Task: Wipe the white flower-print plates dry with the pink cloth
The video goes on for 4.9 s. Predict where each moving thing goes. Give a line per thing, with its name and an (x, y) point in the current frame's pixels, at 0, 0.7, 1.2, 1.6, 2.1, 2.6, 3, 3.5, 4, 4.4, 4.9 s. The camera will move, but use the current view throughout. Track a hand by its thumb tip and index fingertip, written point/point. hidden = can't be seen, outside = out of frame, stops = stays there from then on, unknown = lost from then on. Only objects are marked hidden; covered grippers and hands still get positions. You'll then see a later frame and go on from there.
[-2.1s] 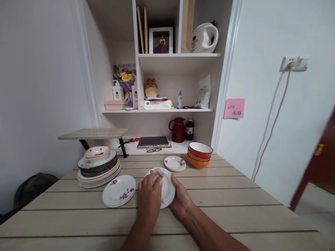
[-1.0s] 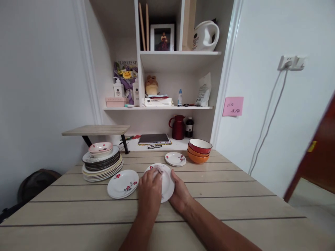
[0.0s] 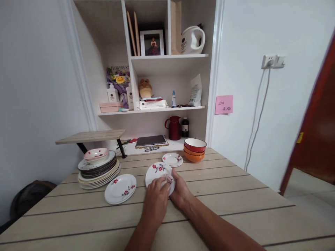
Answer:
white flower-print plate: (160, 179) (160, 180) (158, 182) (159, 180) (157, 183) (157, 180) (158, 181) (159, 181) (155, 185) (155, 184) (158, 181)
pale pink cloth: (167, 179) (169, 182) (157, 173) (166, 178) (162, 176) (167, 180) (164, 178) (153, 174) (156, 174) (168, 182) (166, 181)
left hand: (165, 191)/(171, 184) (168, 193)/(174, 187) (157, 186)/(162, 178) (166, 192)/(171, 183) (160, 187)/(165, 179) (164, 189)/(168, 183) (162, 189)/(166, 181) (153, 186)/(156, 176) (155, 184)/(158, 173) (165, 189)/(170, 186) (163, 189)/(167, 186)

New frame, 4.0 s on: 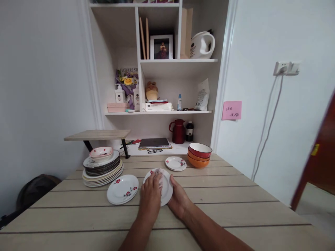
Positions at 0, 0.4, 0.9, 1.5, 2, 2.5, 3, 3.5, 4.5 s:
white flower-print plate: (158, 187) (158, 186) (161, 184) (161, 182) (164, 182) (162, 185) (161, 185) (162, 184) (164, 184)
pale pink cloth: (160, 176) (172, 186) (170, 184) (172, 185) (165, 183) (162, 181) (156, 177) (153, 181) (174, 190)
left hand: (158, 187)/(161, 176) (168, 192)/(173, 190) (166, 192)/(171, 190) (168, 194)/(174, 189) (165, 193)/(170, 188) (161, 191)/(166, 185) (158, 189)/(161, 178) (155, 186)/(156, 177) (169, 198)/(177, 187)
right hand: (169, 174)/(159, 175) (170, 174)/(159, 179) (173, 173)/(161, 176) (173, 173)/(163, 176) (175, 173)/(164, 173) (172, 174)/(162, 176) (172, 173)/(159, 174) (168, 176)/(162, 175) (174, 171)/(166, 178)

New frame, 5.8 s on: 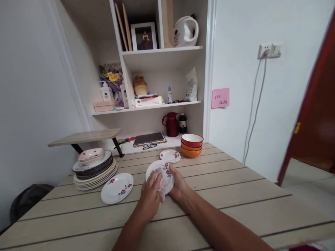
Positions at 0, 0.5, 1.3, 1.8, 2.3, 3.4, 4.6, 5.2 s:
white flower-print plate: (160, 177) (158, 181) (155, 183) (153, 187) (152, 187) (160, 178) (159, 179) (155, 184)
pale pink cloth: (161, 185) (157, 185) (150, 175) (150, 174) (166, 185) (157, 182) (163, 185) (165, 184)
left hand: (156, 192)/(162, 175) (156, 189)/(156, 168) (150, 180)/(154, 175) (151, 178)/(155, 173) (166, 187)/(171, 183) (157, 186)/(160, 182) (160, 189)/(167, 185) (162, 189)/(166, 184)
right hand: (168, 164)/(161, 168) (165, 165)/(157, 169) (162, 168)/(153, 171) (159, 170)/(151, 174) (161, 168)/(153, 176) (167, 165)/(158, 167) (167, 164)/(158, 167) (162, 167)/(155, 174)

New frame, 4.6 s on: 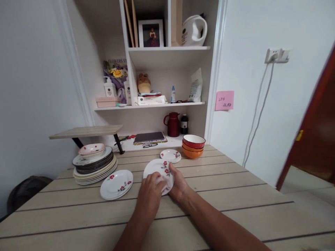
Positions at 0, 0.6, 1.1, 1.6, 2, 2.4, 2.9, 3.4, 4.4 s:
white flower-print plate: (159, 177) (154, 182) (154, 183) (164, 173) (153, 187) (161, 177) (156, 181) (161, 177) (156, 183)
pale pink cloth: (163, 183) (164, 183) (150, 177) (157, 179) (153, 177) (156, 179) (167, 187) (155, 184) (158, 180)
left hand: (159, 188)/(166, 184) (162, 188)/(166, 183) (148, 180)/(150, 175) (156, 185)/(160, 181) (153, 181)/(155, 173) (154, 185)/(158, 178) (166, 193)/(169, 182) (155, 194)/(156, 181) (155, 186)/(159, 179)
right hand: (168, 163)/(158, 166) (163, 166)/(155, 172) (161, 167)/(152, 171) (172, 160)/(163, 161) (158, 169)/(150, 175) (168, 163)/(159, 166) (164, 166)/(156, 173) (168, 163)/(159, 166) (163, 166)/(155, 171)

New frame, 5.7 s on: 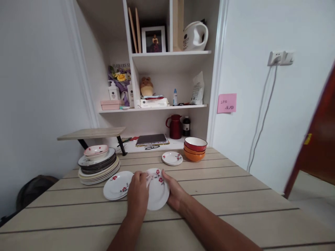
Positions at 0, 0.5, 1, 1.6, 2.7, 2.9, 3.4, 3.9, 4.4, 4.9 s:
white flower-print plate: (154, 189) (166, 177) (159, 183) (160, 184) (167, 175) (159, 184) (157, 187) (160, 184) (162, 176) (164, 177)
pale pink cloth: (148, 179) (157, 182) (170, 185) (152, 179) (163, 177) (159, 179) (161, 175) (165, 178) (167, 181) (161, 182)
left hand: (145, 181)/(148, 176) (155, 186)/(158, 181) (171, 196)/(171, 184) (153, 183)/(152, 175) (166, 193)/(175, 181) (164, 191)/(171, 175) (161, 187)/(168, 175) (170, 194)/(176, 187) (171, 194)/(178, 186) (165, 190)/(171, 180)
right hand: (161, 171)/(152, 175) (173, 164)/(164, 166) (167, 168)/(160, 175) (164, 169)/(156, 174) (177, 160)/(164, 163) (169, 165)/(158, 172) (166, 167)/(153, 173) (170, 164)/(155, 174) (173, 162)/(160, 168) (170, 164)/(160, 169)

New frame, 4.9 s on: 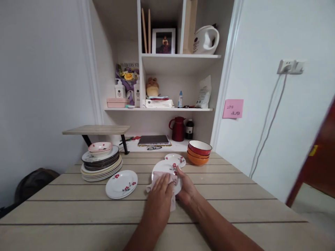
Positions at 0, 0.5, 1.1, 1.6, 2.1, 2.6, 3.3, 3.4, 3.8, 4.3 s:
white flower-print plate: (167, 178) (164, 182) (165, 178) (163, 178) (162, 175) (162, 172) stops
pale pink cloth: (164, 183) (161, 184) (165, 184) (158, 175) (160, 171) (164, 173) (166, 176) (164, 173) (161, 174) (162, 174)
left hand: (167, 192)/(174, 181) (162, 192)/(169, 179) (165, 196)/(174, 182) (162, 183)/(168, 174) (166, 179)/(169, 170) (171, 184)/(175, 175) (164, 183)/(174, 175) (162, 177)/(169, 168) (160, 179)/(166, 167) (163, 181)/(169, 169)
right hand: (173, 166)/(164, 170) (172, 167)/(162, 170) (174, 166)/(163, 168) (174, 163)/(162, 167) (174, 162)/(160, 166) (175, 161)/(161, 168) (176, 161)/(161, 164) (174, 161)/(162, 162) (173, 163)/(166, 163) (174, 163)/(163, 165)

